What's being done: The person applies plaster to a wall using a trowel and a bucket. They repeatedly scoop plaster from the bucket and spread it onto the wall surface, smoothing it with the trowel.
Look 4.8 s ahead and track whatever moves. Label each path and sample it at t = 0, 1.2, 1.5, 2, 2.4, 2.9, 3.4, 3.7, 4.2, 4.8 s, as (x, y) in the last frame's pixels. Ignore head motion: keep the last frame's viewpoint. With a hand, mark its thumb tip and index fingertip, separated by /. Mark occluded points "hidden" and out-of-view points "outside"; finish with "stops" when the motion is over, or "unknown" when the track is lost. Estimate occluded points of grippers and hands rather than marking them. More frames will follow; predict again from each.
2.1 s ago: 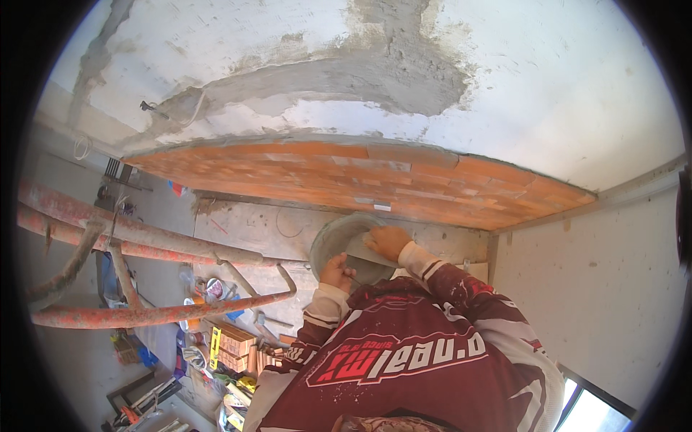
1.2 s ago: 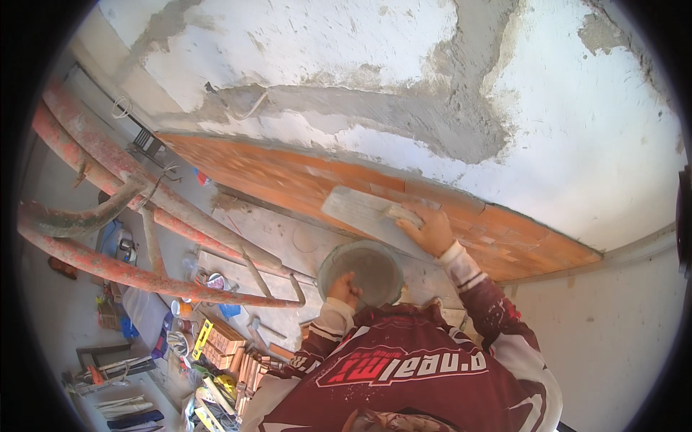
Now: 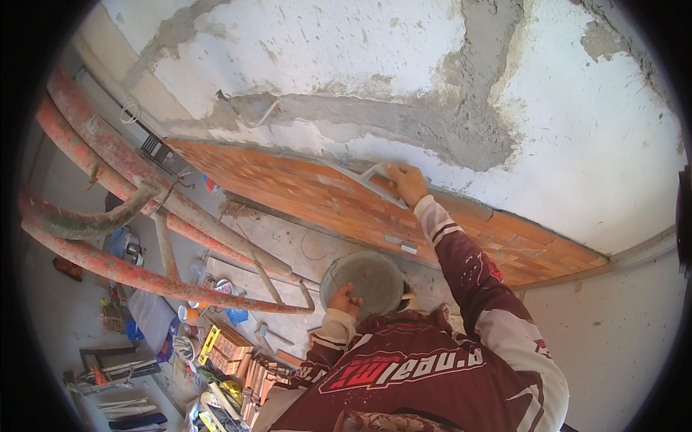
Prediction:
rectangular metal plastering trowel: (365, 181) (372, 189) (395, 201) (423, 210) (409, 202) (384, 194) (364, 183) (362, 181) (354, 180) (368, 186)
right hand: (389, 166)/(390, 177) (401, 178)/(397, 182) (424, 194)/(426, 189) (447, 209)/(452, 196) (432, 201)/(436, 188) (405, 188)/(409, 179) (388, 168)/(392, 169) (387, 166)/(391, 171) (378, 168)/(376, 173) (399, 174)/(393, 181)

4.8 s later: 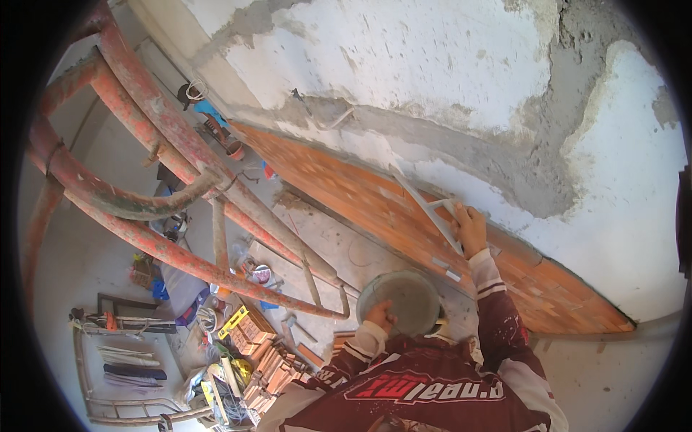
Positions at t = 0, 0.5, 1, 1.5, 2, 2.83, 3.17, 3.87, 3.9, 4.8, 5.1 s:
rectangular metal plastering trowel: (428, 211) (406, 208) (431, 224) (448, 229) (493, 257) (548, 291) (558, 296) (443, 317) (440, 317) (442, 287) (421, 227)
grey-green plaster bucket: (398, 306) (402, 306) (399, 307) (403, 306) (409, 305) (421, 307) (421, 306) (413, 302) (413, 302) (407, 305) (404, 303)
left hand: (388, 302)/(387, 301) (391, 303)/(390, 304) (387, 303)/(386, 303) (390, 301)/(388, 302) (394, 301)/(393, 299) (404, 299)/(403, 298) (406, 299)/(405, 297) (404, 300)/(403, 300) (404, 300)/(403, 300) (398, 297)/(398, 298) (395, 296)/(396, 297)
right hand: (461, 205)/(454, 210) (435, 202)/(431, 206) (461, 224)/(454, 224) (478, 232)/(475, 230) (524, 261)/(519, 259) (578, 297)/(570, 297) (588, 303)/(580, 299) (455, 311)/(460, 305) (450, 310)/(456, 304) (463, 291)/(470, 277) (444, 226)/(449, 214)

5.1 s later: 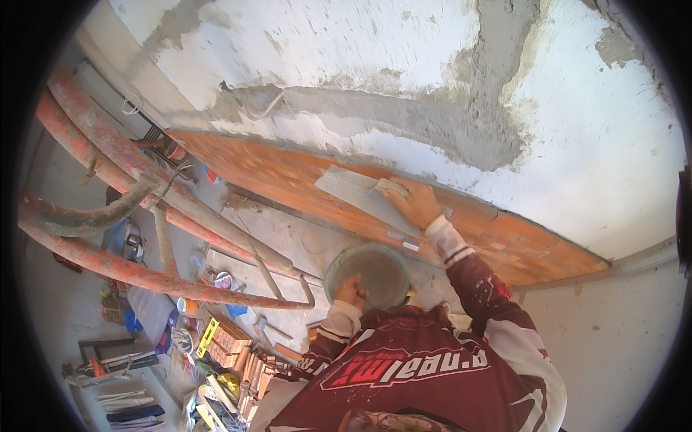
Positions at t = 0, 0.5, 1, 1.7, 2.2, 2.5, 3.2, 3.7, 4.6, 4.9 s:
rectangular metal plastering trowel: (368, 199) (363, 174) (368, 177) (373, 178) (379, 179) (379, 180) (357, 185) (379, 193) (421, 208) (458, 222)
right hand: (390, 194)/(394, 181) (386, 161)/(389, 167) (392, 163)/(393, 170) (398, 166)/(399, 172) (403, 167)/(405, 173) (404, 167)/(407, 176) (383, 172)/(384, 173) (405, 187)/(399, 191) (454, 215)/(448, 216) (491, 229)/(482, 230)

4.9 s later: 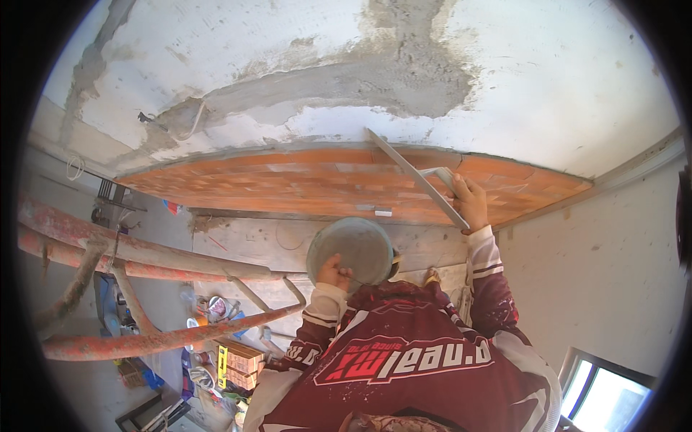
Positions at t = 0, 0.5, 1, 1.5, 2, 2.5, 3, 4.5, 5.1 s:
rectangular metal plastering trowel: (421, 178) (496, 187) (443, 271) (445, 267) (463, 264) (501, 204) (507, 176) (482, 193) (497, 193)
grey-green plaster bucket: (350, 255) (382, 263) (404, 265) (419, 265) (416, 261) stops
left hand: (337, 256)/(336, 255) (363, 270)/(362, 269) (389, 276)/(387, 276) (409, 270)/(409, 273) (405, 264)/(403, 266) (403, 263)/(401, 264) (397, 266)/(395, 265) stops
right hand: (458, 177)/(449, 180) (531, 187)/(519, 189) (454, 259)/(451, 252) (450, 269)/(447, 256) (480, 271)/(479, 254) (529, 206)/(527, 193) (534, 161)/(525, 162) (512, 188)/(502, 183) (524, 188)/(517, 181)

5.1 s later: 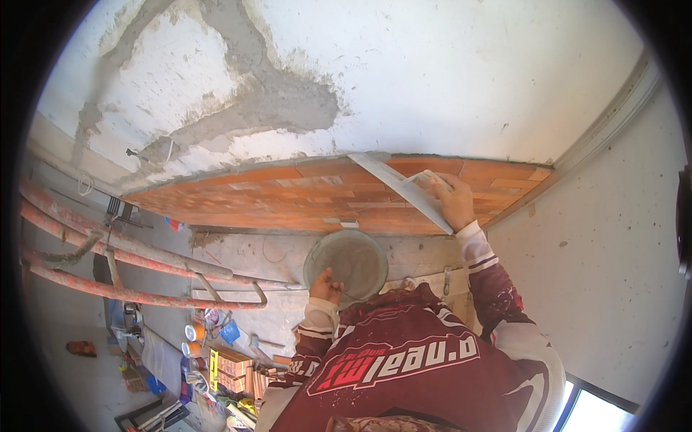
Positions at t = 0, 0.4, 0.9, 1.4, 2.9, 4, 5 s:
rectangular metal plastering trowel: (405, 190) (433, 188) (473, 176) (500, 179) (452, 206) (463, 249) (372, 269)
left hand: (328, 270)/(328, 270) (328, 270)/(328, 270) (328, 273)/(327, 274) (329, 272)/(329, 272) (323, 277)/(322, 281) (323, 279)/(323, 281) (345, 274)/(343, 279)
right hand: (435, 181)/(433, 176) (464, 180)/(462, 176) (504, 164)/(500, 166) (531, 166)/(524, 174) (467, 181)/(468, 178) (479, 232)/(488, 237) (371, 264)/(379, 257)

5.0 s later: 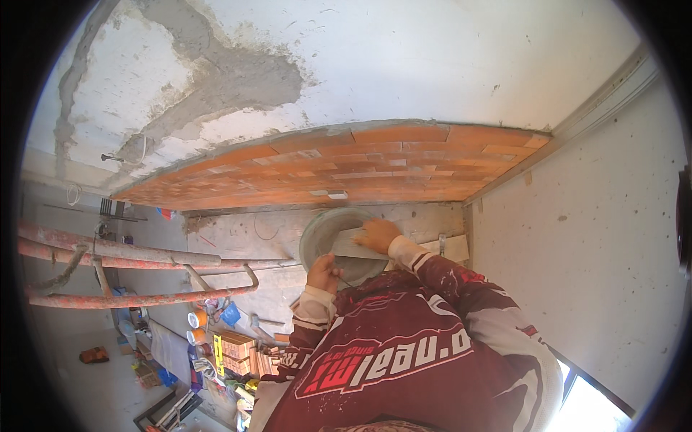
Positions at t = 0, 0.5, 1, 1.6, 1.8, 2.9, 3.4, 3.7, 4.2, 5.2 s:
rectangular metal plastering trowel: (359, 244) (370, 241) (437, 192) (497, 151) (504, 148) (478, 159) (492, 189) (375, 251) (368, 255) (398, 259)
left hand: (329, 253)/(327, 258) (332, 247)/(330, 253) (333, 241)/(331, 244) (332, 241)/(330, 242) (329, 241)/(329, 243) (326, 240)/(326, 242) (326, 245)/(324, 247) (331, 248)/(330, 252) (332, 254)/(330, 259) (336, 247)/(333, 250)
right hand: (357, 240)/(366, 231) (384, 242)/(388, 232) (470, 198)/(475, 189) (534, 133)/(525, 146) (539, 125)/(531, 141) (516, 147)/(506, 149) (531, 176)/(525, 180) (379, 241)/(389, 233) (375, 253)/(383, 243) (411, 267)/(419, 257)

